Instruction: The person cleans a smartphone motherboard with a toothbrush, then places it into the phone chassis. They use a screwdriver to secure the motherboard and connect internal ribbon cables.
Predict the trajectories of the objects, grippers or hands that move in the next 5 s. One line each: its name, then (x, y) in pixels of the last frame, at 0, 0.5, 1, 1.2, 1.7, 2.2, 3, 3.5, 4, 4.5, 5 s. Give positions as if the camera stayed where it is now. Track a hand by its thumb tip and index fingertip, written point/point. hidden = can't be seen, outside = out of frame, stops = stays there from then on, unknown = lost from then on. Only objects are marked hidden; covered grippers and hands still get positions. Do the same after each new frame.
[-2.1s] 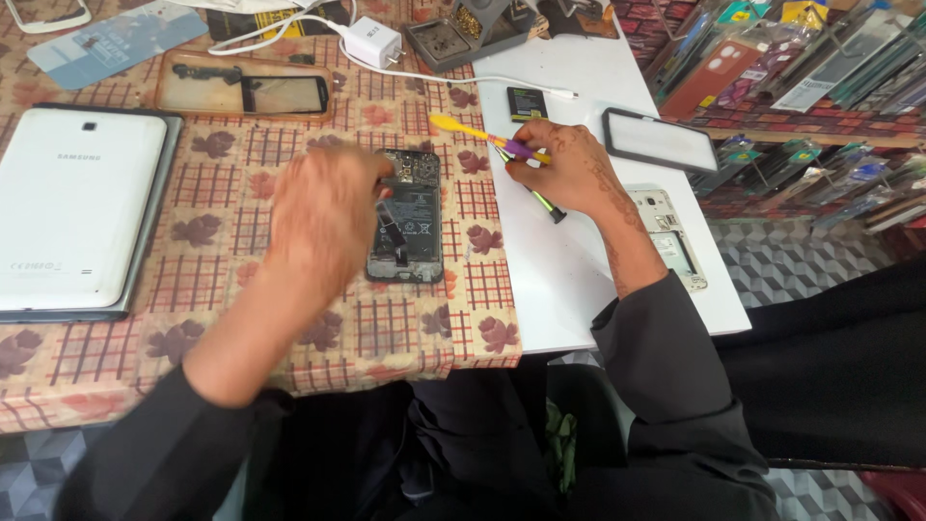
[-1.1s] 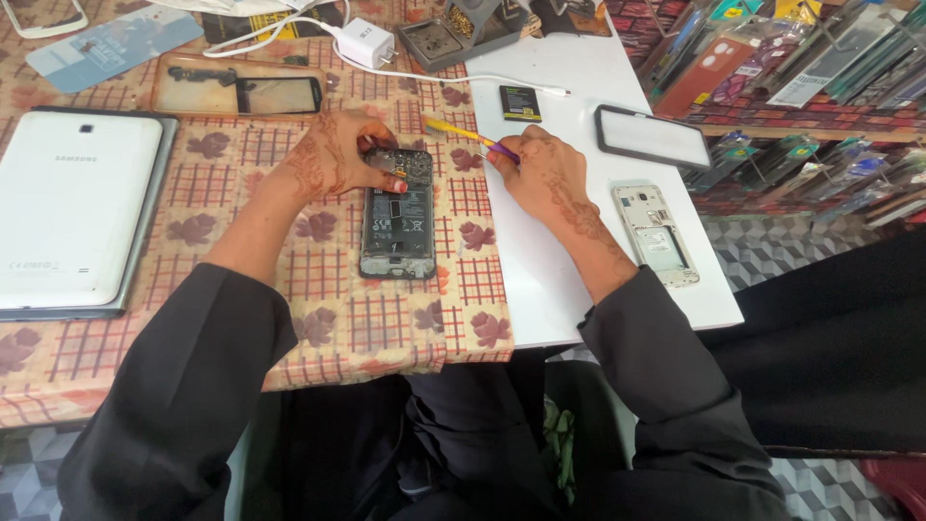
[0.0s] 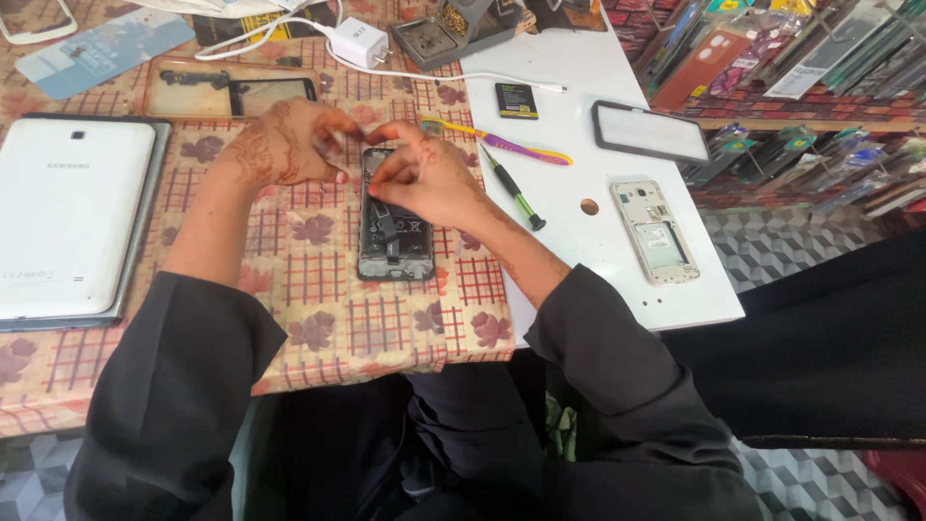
left hand: (344, 186)/(359, 143) (367, 231)/(374, 166) (360, 229)/(379, 161) (363, 229)/(377, 166) (365, 230)/(374, 168) (363, 230)/(383, 157) (367, 230)/(379, 162) (370, 193)/(381, 158) (365, 192)/(382, 160) (365, 188)/(374, 154) (367, 189)/(372, 154)
right hand: (372, 194)/(368, 144) (376, 181)/(378, 139) (397, 181)/(391, 169) (387, 182)/(377, 174) (388, 173)/(386, 165) (411, 201)/(443, 175) (388, 185)/(395, 153) (380, 188)/(401, 151) (387, 188)/(407, 153) (385, 185)/(401, 151) (375, 185)/(392, 153)

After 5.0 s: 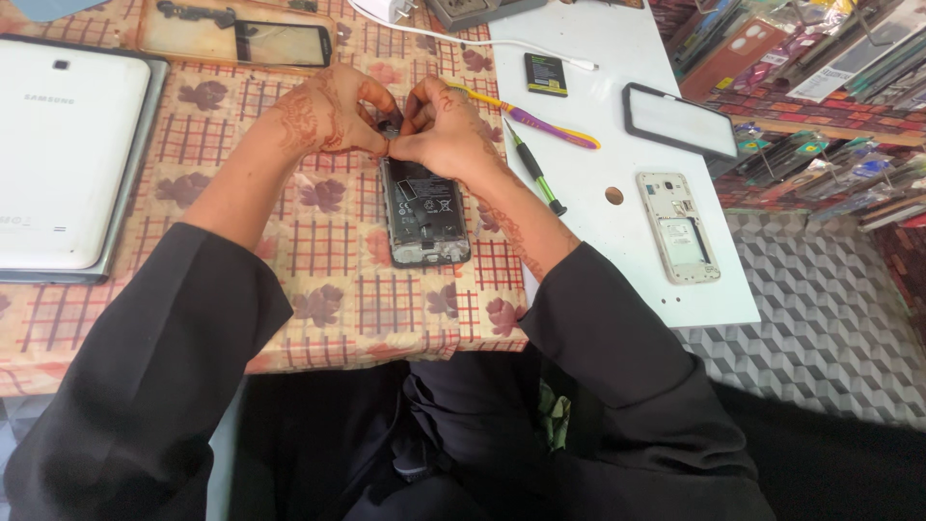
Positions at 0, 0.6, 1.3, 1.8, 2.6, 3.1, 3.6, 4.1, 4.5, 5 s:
opened black smartphone with exposed motherboard: (422, 194) (424, 193) (424, 193) (422, 193) (432, 160) (447, 161) (457, 145) stops
left hand: (380, 154)/(387, 116) (374, 154)/(392, 123) (381, 210)/(404, 134) (373, 215)/(411, 123) (409, 149)/(411, 46) (406, 117)/(400, 93) (410, 109)/(406, 87) stops
right hand: (389, 151)/(411, 117) (402, 139)/(418, 112) (395, 173)/(392, 157) (403, 155)/(415, 143) (428, 110)/(426, 114) (422, 111)/(427, 103) (441, 119)/(430, 98) (448, 108)/(439, 92) (444, 112)/(437, 92) (434, 119)/(430, 97)

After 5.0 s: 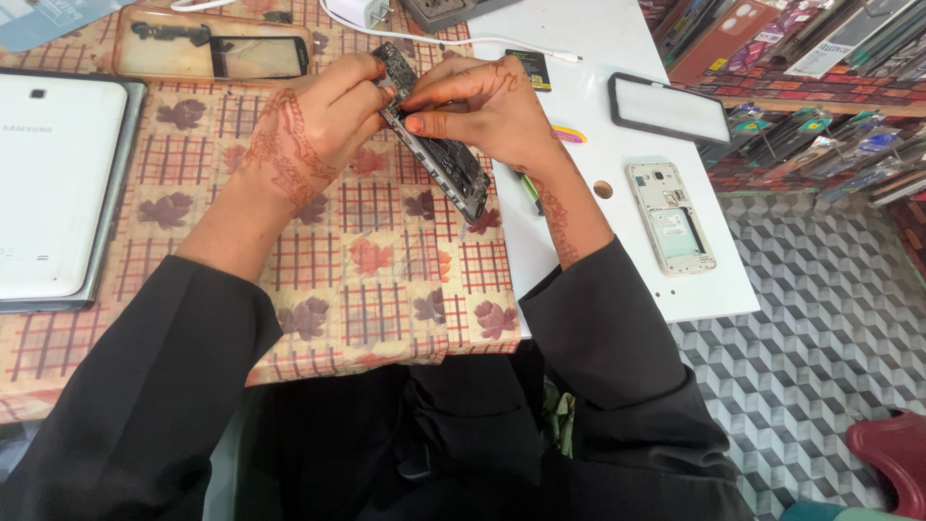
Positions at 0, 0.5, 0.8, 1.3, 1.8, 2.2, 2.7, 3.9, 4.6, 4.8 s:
opened black smartphone with exposed motherboard: (435, 145) (435, 141) (433, 140) (432, 141) (432, 142) (430, 142) (428, 141) (423, 139) (408, 133) (406, 134)
yellow and purple toothbrush: (567, 135) (567, 135) (567, 135) (567, 135) (567, 135) (567, 135) (567, 135) (514, 46) (503, 165) (541, 149)
left hand: (384, 111)/(381, 96) (381, 113)/(384, 92) (380, 115)/(390, 96) (377, 114)/(389, 96) (372, 112)/(384, 92) (370, 108)/(372, 102) (366, 106)/(381, 92) (380, 115)/(373, 86) (367, 105)/(345, 60) (364, 104)/(344, 61)
right hand: (412, 126)/(405, 104) (412, 127)/(406, 105) (412, 126)/(406, 108) (406, 126)/(402, 102) (402, 126)/(396, 104) (396, 120)/(390, 100) (474, 56)/(493, 53) (515, 60)/(517, 36) (507, 171)/(500, 151) (543, 151)/(542, 135)

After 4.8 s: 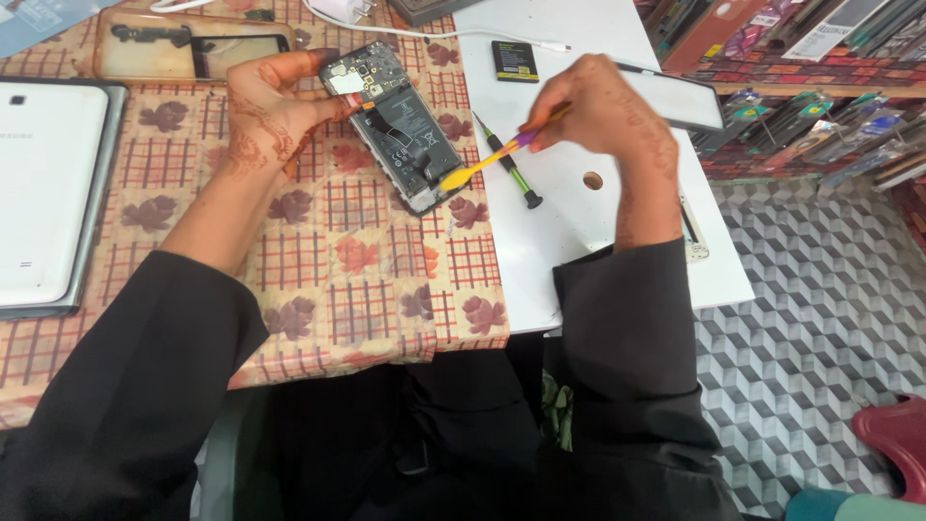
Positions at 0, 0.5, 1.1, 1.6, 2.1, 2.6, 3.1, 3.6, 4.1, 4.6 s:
opened black smartphone with exposed motherboard: (395, 129) (396, 124) (395, 124) (397, 133) (407, 176) (398, 185) (405, 173) stops
yellow and purple toothbrush: (522, 139) (495, 159) (535, 129) (566, 66) (523, 110) (521, 145) stops
left hand: (351, 99)/(330, 57) (350, 97)/(330, 55) (348, 92)/(324, 53) (341, 84)/(336, 58) (365, 125)/(370, 89) (360, 121)/(360, 84) (359, 114)/(368, 73) (376, 136)/(384, 71) (369, 130)/(377, 73) (374, 129)/(379, 70)
right hand: (533, 143)/(531, 126) (516, 163)/(507, 145) (544, 137)/(543, 118) (567, 81)/(578, 59) (519, 99)/(543, 81) (396, 137)/(413, 75) (380, 173)/(397, 72) (383, 147)/(403, 73) (400, 127)/(406, 72) (402, 129)/(406, 75)

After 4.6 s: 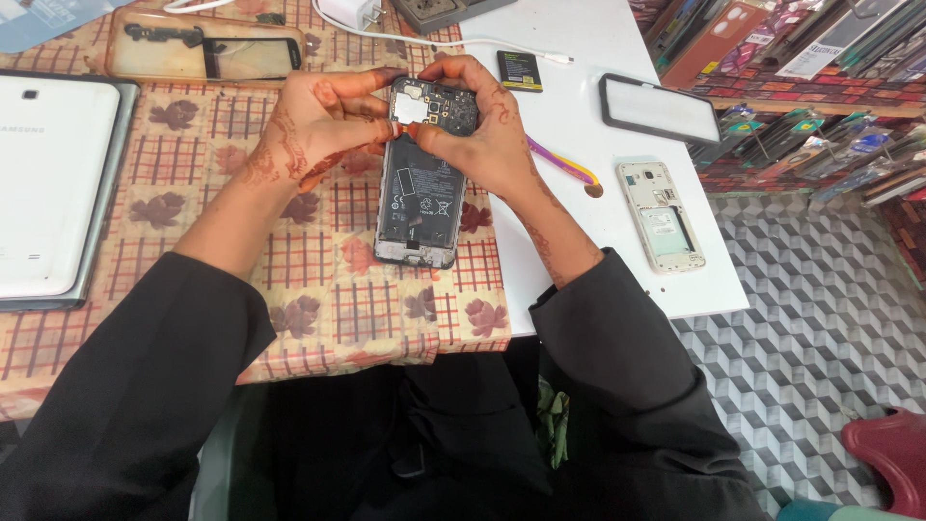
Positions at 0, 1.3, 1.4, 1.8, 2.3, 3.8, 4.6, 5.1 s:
opened black smartphone with exposed motherboard: (425, 174) (427, 178) (425, 182) (411, 198) (418, 201) stops
black and green screwdriver: hidden hidden hidden (514, 175) (477, 94) (424, 142) (433, 122) (471, 110)
left hand: (390, 129)/(397, 73) (388, 123)/(398, 87) (392, 130)/(398, 96) (381, 140)/(373, 126) (340, 120)/(343, 103) (340, 133)/(348, 119) (331, 133)/(350, 117) (344, 132)/(363, 121)
right hand: (418, 130)/(425, 78) (438, 99)/(430, 87) (439, 94)/(432, 97) (476, 160)/(501, 132) (502, 85)/(483, 42) (392, 145)/(392, 138) (413, 108)/(411, 125) (469, 63)/(460, 107)

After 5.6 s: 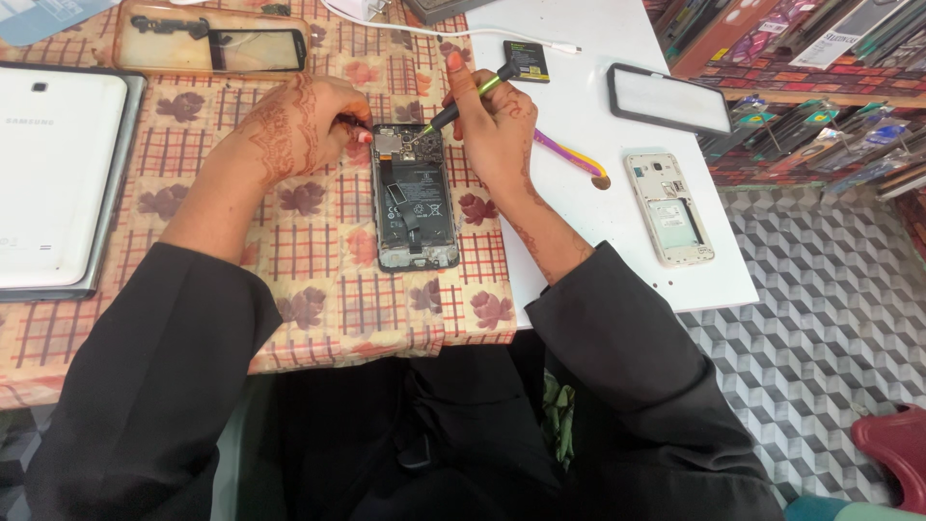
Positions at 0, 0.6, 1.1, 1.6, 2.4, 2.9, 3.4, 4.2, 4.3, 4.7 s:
black and green screwdriver: (460, 106) (458, 106) (459, 105) (451, 101) (409, 89) (398, 96) (403, 98) stops
left hand: (343, 129)/(362, 120) (342, 133)/(362, 122) (341, 133)/(361, 122) (378, 154)/(379, 126) (386, 169)/(390, 139) (386, 167)/(390, 138) (385, 164)/(392, 137) (388, 167)/(382, 142) (387, 169)/(385, 144) (382, 172)/(390, 144)
right hand: (454, 61)/(449, 109) (447, 67)/(449, 110) (447, 67)/(451, 112) (417, 84)/(435, 111) (405, 107)/(416, 40) (387, 117)/(396, 48) (394, 122)/(406, 55) (425, 119)/(418, 58) (424, 117)/(422, 52) (394, 126)/(415, 50)

